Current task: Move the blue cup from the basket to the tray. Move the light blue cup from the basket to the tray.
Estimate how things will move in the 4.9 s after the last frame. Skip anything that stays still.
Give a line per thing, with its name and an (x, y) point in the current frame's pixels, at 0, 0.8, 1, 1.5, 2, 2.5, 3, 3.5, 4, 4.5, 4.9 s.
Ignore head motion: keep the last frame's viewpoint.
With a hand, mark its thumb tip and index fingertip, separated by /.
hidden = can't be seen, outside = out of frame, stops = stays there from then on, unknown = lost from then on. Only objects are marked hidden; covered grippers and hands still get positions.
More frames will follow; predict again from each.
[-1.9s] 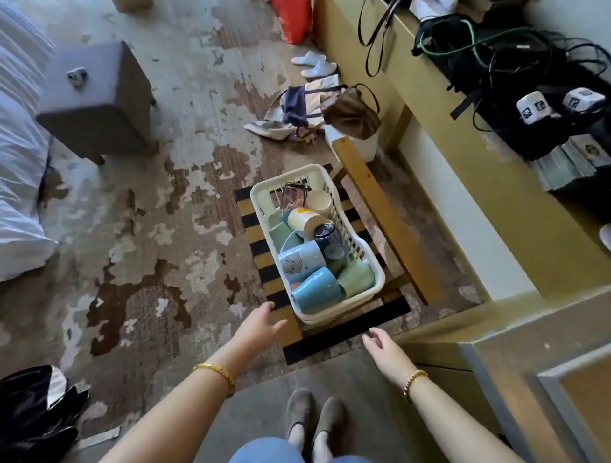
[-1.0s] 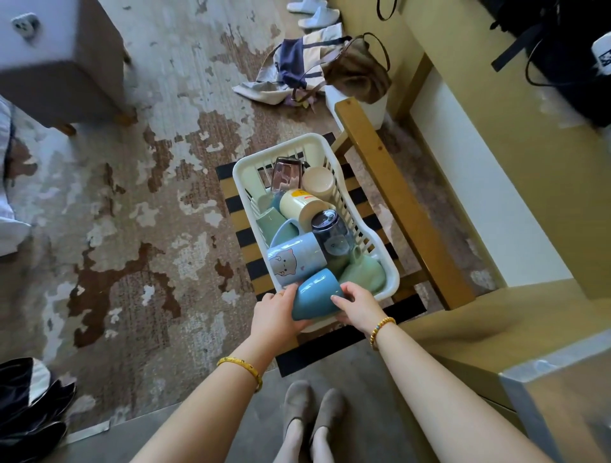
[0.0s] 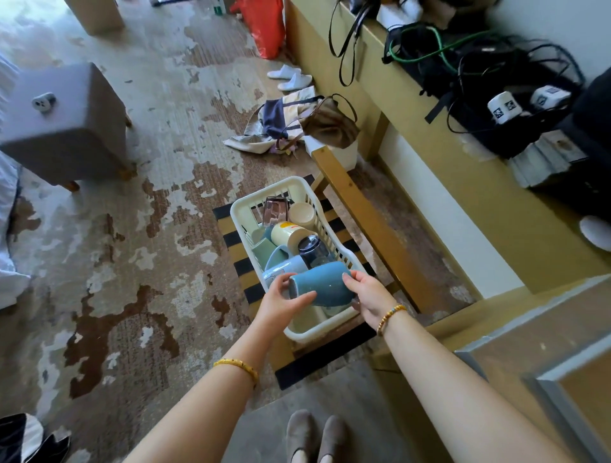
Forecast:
blue tapered mug: (323, 284) (474, 254) (555, 287) outside outside outside outside outside outside stops
left hand: (315, 291)/(299, 273) (498, 227)/(453, 212) (603, 276)/(567, 235) outside outside outside outside outside (448, 253)/(446, 242) (305, 265)/(296, 246) (294, 282)/(282, 257)
right hand: (343, 275)/(336, 274) (532, 276)/(552, 260) outside outside outside outside outside outside (503, 267)/(503, 258) (335, 262)/(336, 250) (304, 269)/(319, 275)

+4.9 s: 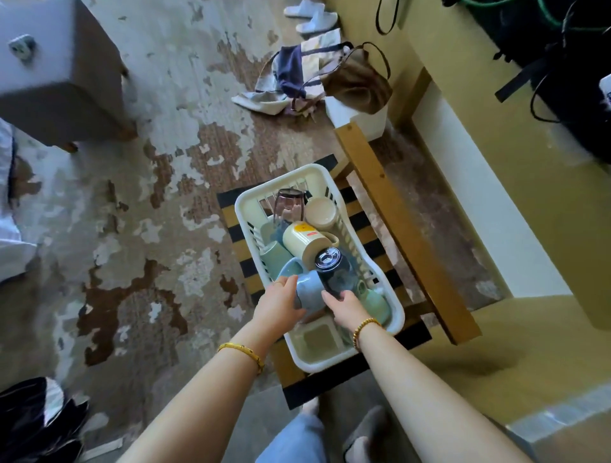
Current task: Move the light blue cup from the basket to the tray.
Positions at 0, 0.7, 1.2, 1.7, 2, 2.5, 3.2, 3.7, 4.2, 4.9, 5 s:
light blue cartoon mug: (305, 290) (310, 293) (312, 292) (302, 289) (310, 282) (457, 277) outside outside outside outside outside
left hand: (308, 308)/(295, 274) (315, 314)/(300, 267) (316, 318)/(300, 272) (315, 304)/(293, 269) (324, 298)/(303, 260) (468, 311)/(463, 252) outside outside outside outside outside
right hand: (320, 292)/(337, 293) (311, 287)/(314, 294) (328, 279)/(333, 291) (335, 279)/(350, 267) (348, 269)/(358, 260) (465, 248)/(467, 252) outside outside outside outside outside

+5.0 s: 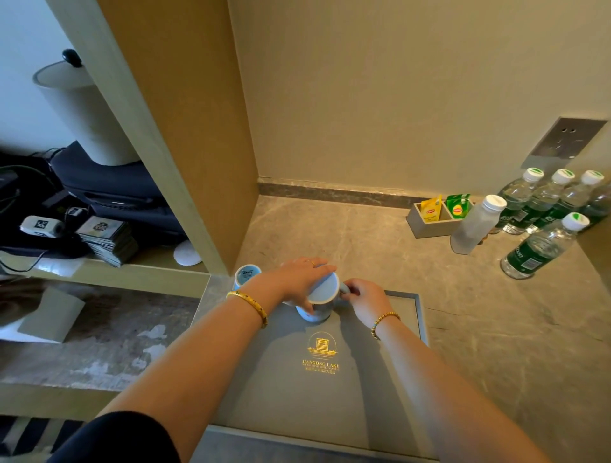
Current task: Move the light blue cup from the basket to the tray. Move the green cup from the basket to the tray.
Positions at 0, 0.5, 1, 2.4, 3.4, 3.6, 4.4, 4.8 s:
left hand: (314, 311)/(334, 263) (312, 311)/(319, 261) (278, 305)/(261, 261) outside outside outside outside outside
right hand: (342, 295)/(337, 293) (338, 297)/(337, 293) (337, 294)/(337, 298) outside outside outside outside outside

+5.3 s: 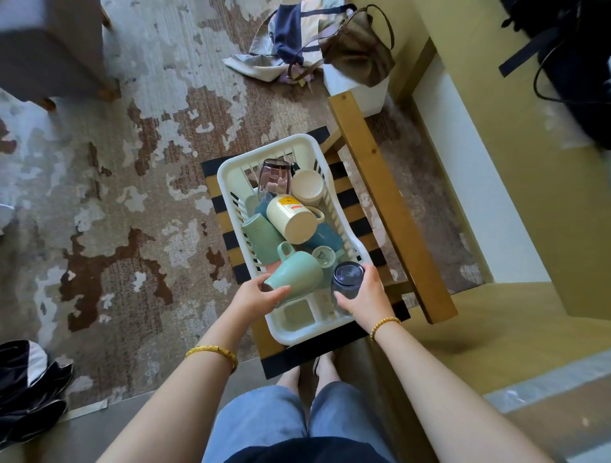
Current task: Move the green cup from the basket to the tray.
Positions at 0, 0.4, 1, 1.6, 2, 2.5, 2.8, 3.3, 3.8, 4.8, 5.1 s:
green tapered mug: (295, 276) (290, 275) (295, 270) (391, 245) outside outside outside outside outside outside outside
dark blue drinking glass: (347, 283) (334, 290) (325, 291) (330, 292) stops
left hand: (288, 285)/(277, 274) (283, 285)/(274, 276) (287, 279)/(275, 265) (383, 246)/(366, 219) outside/(584, 244) outside outside outside outside outside outside
right hand: (332, 293)/(356, 265) (320, 305)/(341, 274) (328, 301)/(336, 272) (429, 247)/(417, 246) outside outside outside outside outside outside outside

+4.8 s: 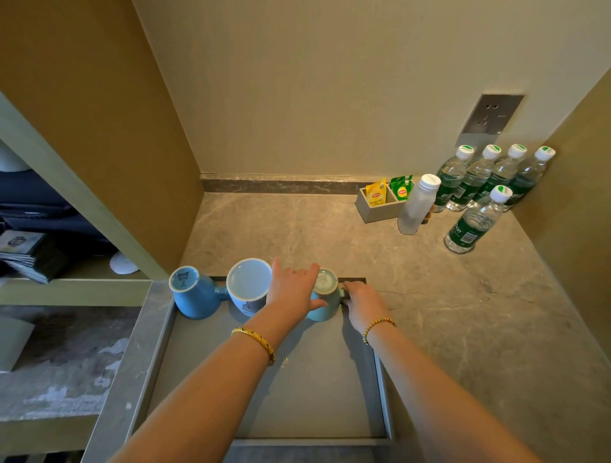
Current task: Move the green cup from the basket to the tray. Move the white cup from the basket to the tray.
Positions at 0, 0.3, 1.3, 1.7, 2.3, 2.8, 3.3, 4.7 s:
white mug with yellow print: outside outside outside outside outside outside outside (53, 374)
left hand: (327, 298)/(316, 264) (298, 279)/(294, 258) outside outside outside outside outside (58, 393)/(11, 346)
right hand: (348, 298)/(343, 288) (345, 293)/(338, 274) outside outside outside outside outside (92, 356)/(88, 339)

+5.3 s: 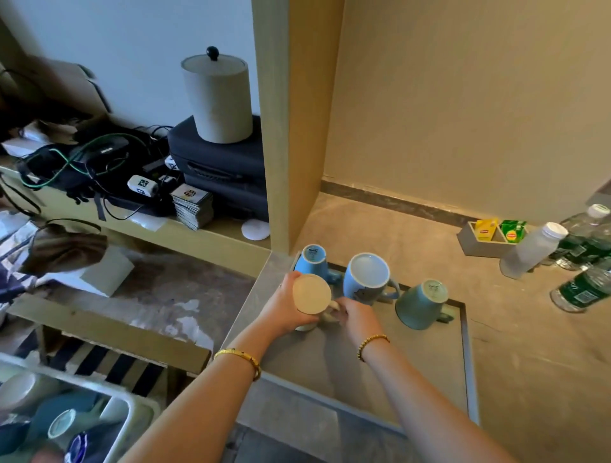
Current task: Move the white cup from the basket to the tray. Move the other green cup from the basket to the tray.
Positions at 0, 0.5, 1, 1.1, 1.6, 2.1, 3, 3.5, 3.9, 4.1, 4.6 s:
white mug with yellow print: (310, 300) (306, 296) (301, 297) (291, 302) (291, 302) hidden hidden hidden hidden hidden hidden
green tapered mug: (71, 427) (71, 427) (71, 427) (71, 427) (71, 427) (71, 427) (75, 427) (52, 440) (48, 444) (39, 449) outside
left hand: (321, 317)/(303, 276) (316, 312)/(296, 270) (296, 298)/(272, 259) (264, 286)/(249, 261) (36, 367)/(43, 350) outside (79, 420)/(62, 423) (53, 441)/(34, 435) (40, 449)/(22, 443) (21, 459)/(7, 452) outside
right hand: (333, 310)/(331, 313) (329, 300)/(326, 304) (315, 299)/(312, 278) (292, 298)/(286, 276) (90, 358)/(82, 344) (34, 428)/(38, 406) (82, 407)/(73, 410) (75, 417)/(53, 419) (84, 414)/(52, 408) (68, 413)/(43, 410) outside

